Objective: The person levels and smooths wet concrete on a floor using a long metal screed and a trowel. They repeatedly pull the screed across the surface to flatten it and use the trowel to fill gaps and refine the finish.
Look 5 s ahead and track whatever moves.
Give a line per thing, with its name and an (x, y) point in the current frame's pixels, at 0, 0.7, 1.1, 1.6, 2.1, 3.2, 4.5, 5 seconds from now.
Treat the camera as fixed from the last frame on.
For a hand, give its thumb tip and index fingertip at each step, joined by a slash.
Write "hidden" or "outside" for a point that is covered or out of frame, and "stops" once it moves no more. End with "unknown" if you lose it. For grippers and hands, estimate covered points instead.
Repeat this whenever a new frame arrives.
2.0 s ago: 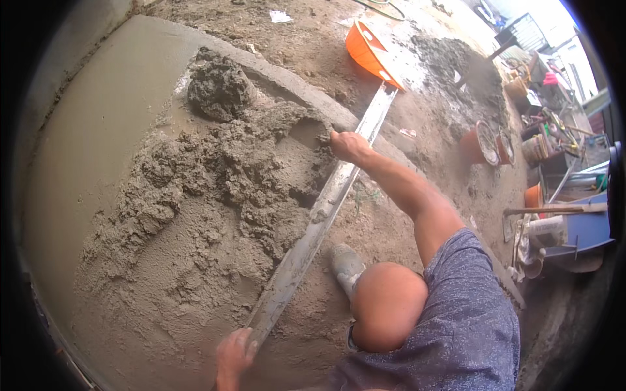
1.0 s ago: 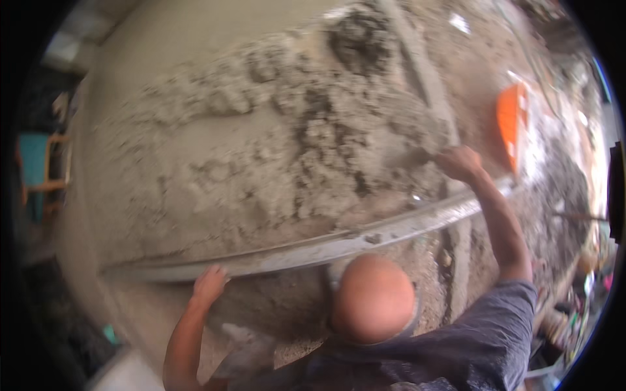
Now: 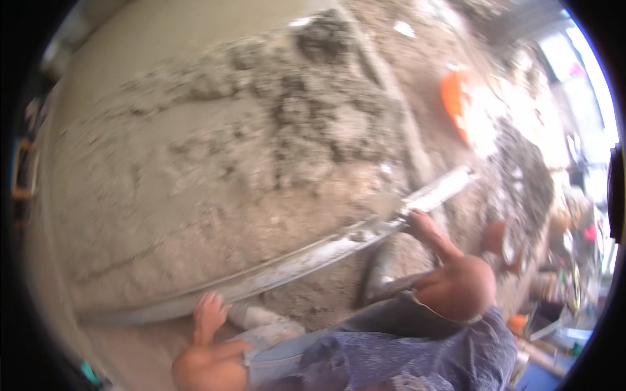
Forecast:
long metal screed: (279, 271) (335, 251) (335, 251) (335, 251) (335, 251) (335, 251) (342, 248) (334, 254)
trowel with wooden handle: (391, 208) (370, 86) (380, 153) (385, 139) (343, 63) (402, 174) (423, 176) (378, 177)
left hand: (230, 308)/(221, 303) (166, 329)/(159, 321) (161, 328)/(152, 322) (147, 326)/(141, 315) (151, 327)/(143, 315) (149, 273)/(146, 263) (249, 293)/(245, 276) (312, 279)/(310, 275)
right hand: (404, 226)/(407, 217) (383, 100)/(380, 101) (396, 149)/(396, 150) (399, 138)/(398, 140) (361, 76)/(358, 77) (418, 190)/(420, 197) (439, 188)/(438, 183) (403, 189)/(394, 184)

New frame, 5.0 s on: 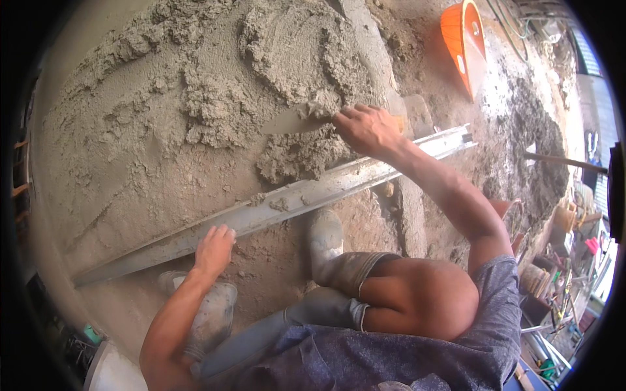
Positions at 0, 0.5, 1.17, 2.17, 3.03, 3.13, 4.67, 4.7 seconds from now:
long metal screed: (249, 216) (252, 219) (251, 223) (254, 234) (214, 151) stops
trowel with wooden handle: (303, 119) (324, 122) (315, 5) outside outside outside outside outside
left hand: (231, 242)/(230, 238) (235, 245)/(233, 241) (244, 242)/(242, 238) (251, 244)/(247, 243) (172, 136)/(176, 154) (285, 129)/(277, 153) outside outside
right hand: (339, 135)/(330, 127) (361, 131)/(361, 128) (297, 15)/(302, 21) outside outside outside outside outside

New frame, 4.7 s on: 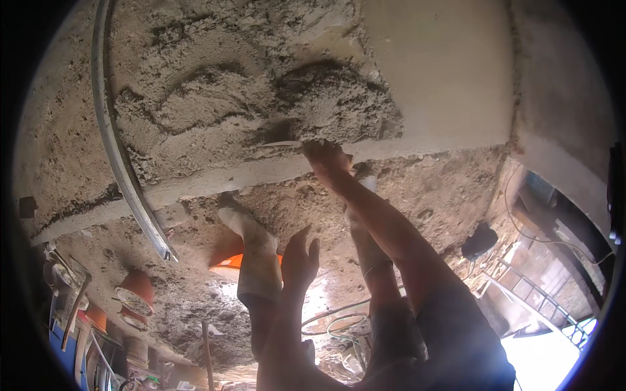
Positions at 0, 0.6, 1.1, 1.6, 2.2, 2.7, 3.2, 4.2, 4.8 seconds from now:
trowel with wooden handle: (287, 145) (370, 140) (325, 115) (335, 55) (384, 119) (316, 94) (274, 145) (205, 137) (339, 114)
left hand: (316, 244)/(308, 230) (329, 238)/(322, 229) (329, 236)/(322, 227) (331, 235)/(324, 226) (326, 228)/(320, 219) (324, 233)/(318, 224) (327, 227)/(320, 218) (298, 243)/(292, 234) (290, 238)/(282, 230)
right hand: (314, 160)/(314, 155) (366, 167)/(370, 163) (337, 131)/(337, 131) (350, 76)/(349, 73) (380, 138)/(380, 146) (312, 116)/(312, 122) (306, 146)/(306, 138) (198, 173)/(204, 166) (335, 153)/(342, 153)

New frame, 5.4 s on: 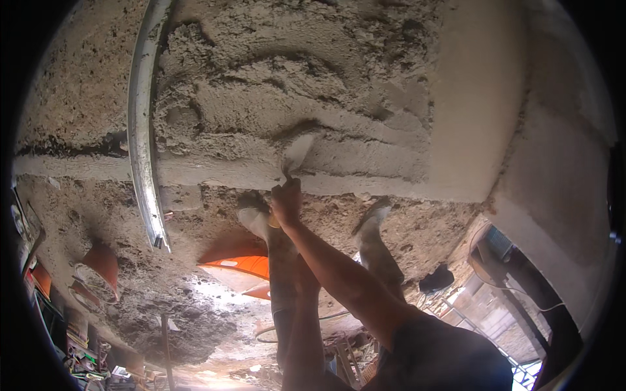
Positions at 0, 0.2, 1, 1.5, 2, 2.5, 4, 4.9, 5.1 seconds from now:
trowel with wooden handle: (294, 156) (232, 137) (343, 104) (426, 136) (379, 130) (345, 149) (191, 62) (186, 111) (197, 130)
left hand: (319, 253)/(309, 245) (319, 250)/(309, 242) (317, 248)/(308, 239) (339, 251)/(330, 241) (339, 253)/(331, 243) (329, 264)/(317, 254) (314, 240)/(304, 230) (316, 235)/(303, 225) (322, 237)/(311, 226)
right hand: (280, 184)/(287, 182) (212, 172)/(221, 169) (358, 136)/(359, 127) (422, 155)/(423, 155) (383, 166)/(385, 156) (327, 166)/(330, 168) (220, 87)/(225, 78) (198, 137)/(208, 129) (222, 156)/(226, 142)

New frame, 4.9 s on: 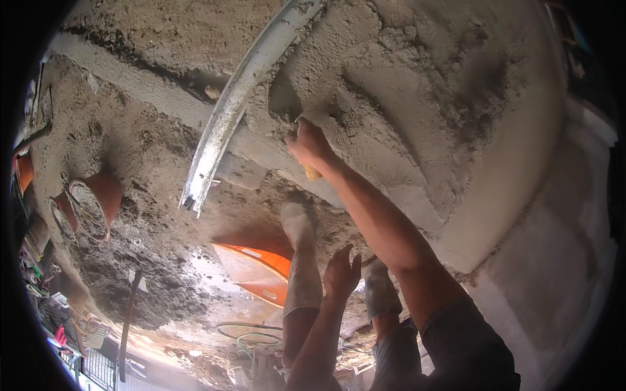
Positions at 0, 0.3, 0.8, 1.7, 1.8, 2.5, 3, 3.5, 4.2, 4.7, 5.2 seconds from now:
trowel with wooden handle: (286, 102) (287, 124) (264, 154) (406, 208) (414, 216) (303, 154) (257, 144) (425, 228) (388, 168) (295, 93) (308, 91)
left hand: (359, 255)/(350, 243) (362, 258)/(353, 247) (357, 264)/(349, 254) (333, 269)/(327, 259) (335, 269)/(329, 259) (351, 290)/(346, 279) (351, 280)/(345, 269) (346, 286)/(343, 277) (338, 350)/(338, 338) (315, 346)/(305, 333) (311, 342)/(303, 329)
right hand: (289, 132)/(298, 128) (303, 159)/(311, 148) (281, 176)/(283, 171) (397, 231)/(402, 228) (404, 236)/(408, 235) (271, 169)/(275, 172) (265, 178)/(271, 175) (410, 247)/(414, 245) (370, 181)/(370, 185) (291, 131)/(301, 125) (335, 118)/(338, 108)

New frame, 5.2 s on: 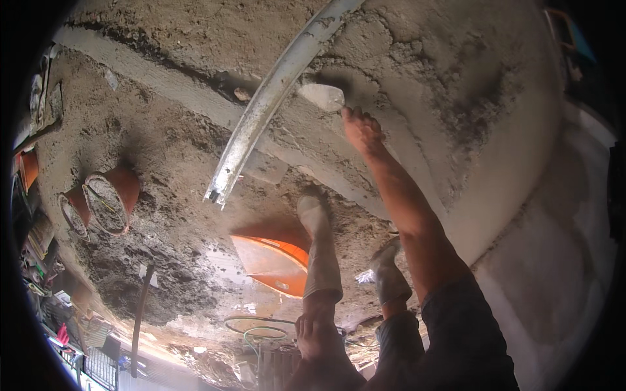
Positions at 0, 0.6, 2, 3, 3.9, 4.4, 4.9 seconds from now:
long metal screed: (321, 27) (321, 27) (321, 27) outside outside outside outside
trowel with wooden handle: (326, 98) (375, 61) (428, 37) (460, 159) (449, 20) (489, 147) (460, 37)
left hand: (331, 320)/(324, 307) (280, 270)/(269, 252) unknown
right hand: (349, 122)/(351, 114) (376, 81)/(378, 91) (413, 12)/(402, 20) (452, 147)/(448, 155) (438, 20)/(440, 24) (473, 134)/(474, 138) (457, 42)/(461, 46)

